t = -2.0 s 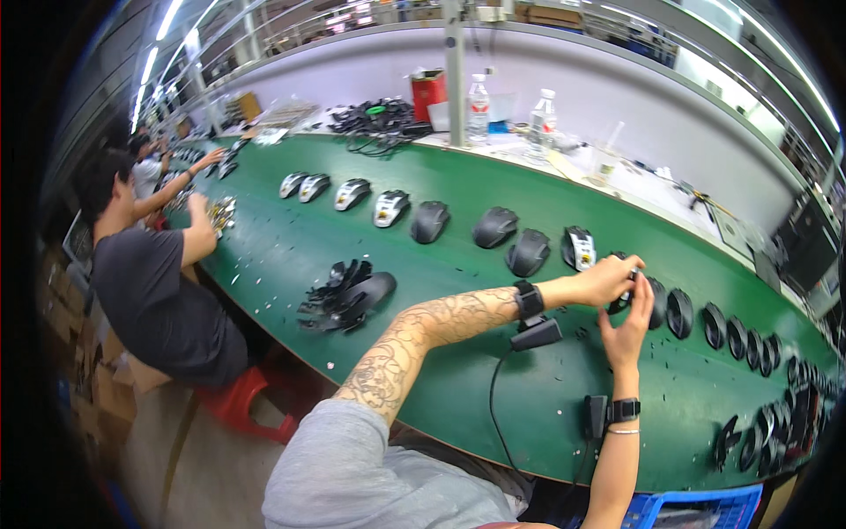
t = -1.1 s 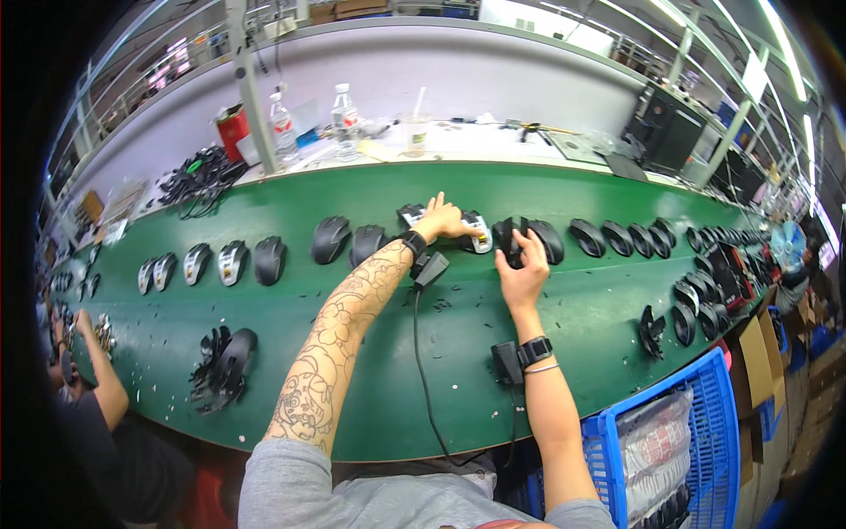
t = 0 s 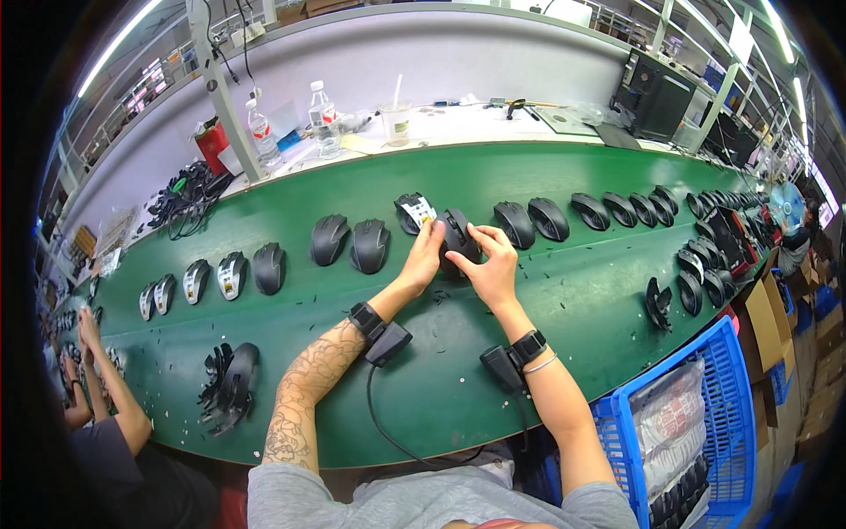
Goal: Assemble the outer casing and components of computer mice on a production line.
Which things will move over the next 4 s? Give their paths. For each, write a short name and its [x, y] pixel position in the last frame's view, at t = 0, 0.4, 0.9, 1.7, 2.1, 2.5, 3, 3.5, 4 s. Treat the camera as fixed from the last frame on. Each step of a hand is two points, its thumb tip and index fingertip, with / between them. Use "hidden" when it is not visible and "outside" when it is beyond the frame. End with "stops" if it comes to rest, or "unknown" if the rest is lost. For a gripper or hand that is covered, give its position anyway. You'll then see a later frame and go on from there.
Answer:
black and silver mouse body: [455, 245] [440, 241] [439, 233] [458, 244] [486, 250] [479, 244] [516, 229] [522, 225] [525, 222]
black mouse top shell: [457, 235] [439, 235] [440, 227] [459, 237] [486, 247] [480, 240] [517, 226] [524, 223] [526, 220]
black and silver mouse body: [415, 213] [415, 213] [415, 213] [415, 213] [415, 213] [415, 213] [441, 211] [455, 229] [455, 229]
left hand: [438, 223]/[445, 216] [453, 236]/[440, 216] [445, 235]/[435, 215] [427, 217]/[456, 231] [465, 230]/[472, 238] [456, 238]/[455, 230] [457, 230]/[455, 206] [595, 268]/[613, 243] [630, 311]/[632, 306]
right hand: [452, 254]/[473, 225] [450, 250]/[460, 223] [467, 245]/[463, 246] [472, 240]/[478, 239] [505, 232]/[509, 234] [469, 259]/[482, 236] [501, 241]/[517, 219] stops

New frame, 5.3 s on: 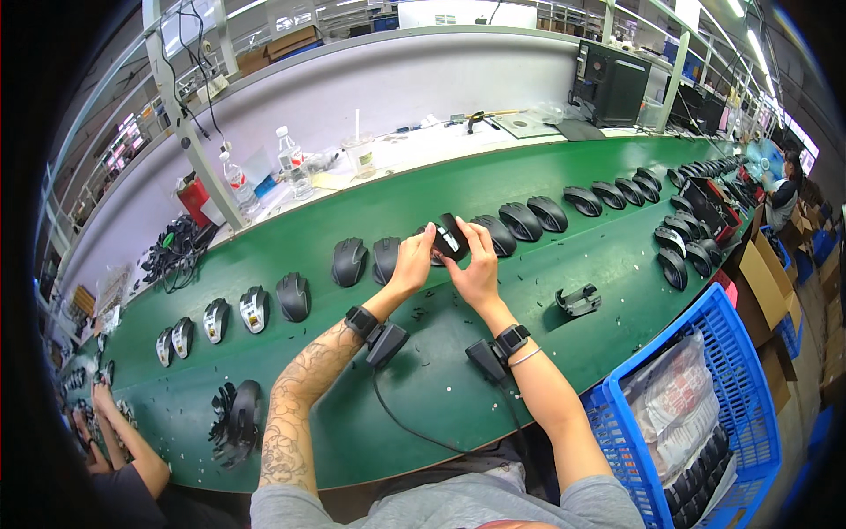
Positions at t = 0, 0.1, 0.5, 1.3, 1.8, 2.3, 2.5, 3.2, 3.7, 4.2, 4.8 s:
black and silver mouse body: hidden hidden [442, 245] [418, 256] [408, 251] [411, 256] [415, 257] [431, 255] [477, 235] [512, 224] [452, 239]
black mouse top shell: [451, 238] [448, 238] [484, 227] [418, 249] [406, 245] [410, 251] [414, 252] [431, 249] [479, 230] [509, 221] [449, 237]
left hand: [433, 226]/[441, 250] [431, 219]/[444, 244] [455, 226]/[423, 221] [398, 234]/[414, 234] [423, 252]/[402, 234] [421, 252]/[412, 234] [408, 244]/[412, 237] [402, 232]/[424, 245] [469, 221]/[474, 224] [575, 187]/[572, 173] [567, 325]/[552, 301]
right hand: [449, 256]/[462, 217] [449, 255]/[457, 220] [478, 244]/[487, 216] [417, 274]/[436, 242] [420, 261]/[436, 226] [447, 252]/[436, 256] [445, 250]/[438, 256] [462, 240]/[452, 253] [469, 241]/[499, 221] [502, 237]/[522, 216] [455, 248]/[484, 222]

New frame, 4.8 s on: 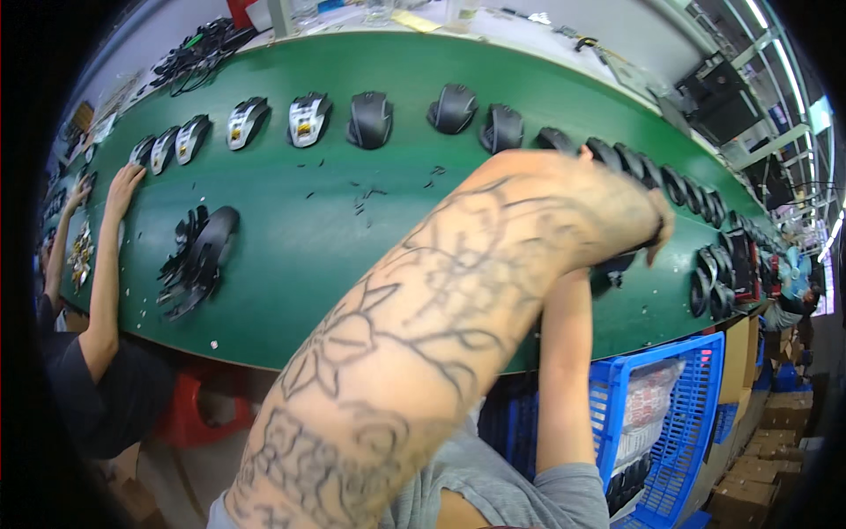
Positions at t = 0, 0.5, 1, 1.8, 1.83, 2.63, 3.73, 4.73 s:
black and silver mouse body: [555, 144] [577, 157] [606, 170] stops
black mouse top shell: [555, 140] [577, 153] [610, 166] stops
black mouse top shell: [612, 271] [567, 207] [490, 121] [494, 150] [497, 149] [490, 153] [408, 160] [418, 180]
black and silver mouse body: [308, 119] [308, 119] [308, 119] hidden hidden [411, 144] [416, 154] [440, 184]
left hand: [621, 297]/[617, 264] [643, 277]/[639, 262] [488, 137]/[474, 151] [412, 99]/[394, 93] [397, 95]/[366, 76] [391, 126]/[413, 129] [422, 167]/[394, 132] [405, 167]/[416, 171]
right hand: [549, 154]/[589, 148] [564, 161]/[601, 154] [491, 158]/[522, 110] [493, 174]/[506, 133] [495, 174]/[505, 134] [479, 172]/[518, 128] [458, 174]/[437, 166] [456, 171]/[463, 174]

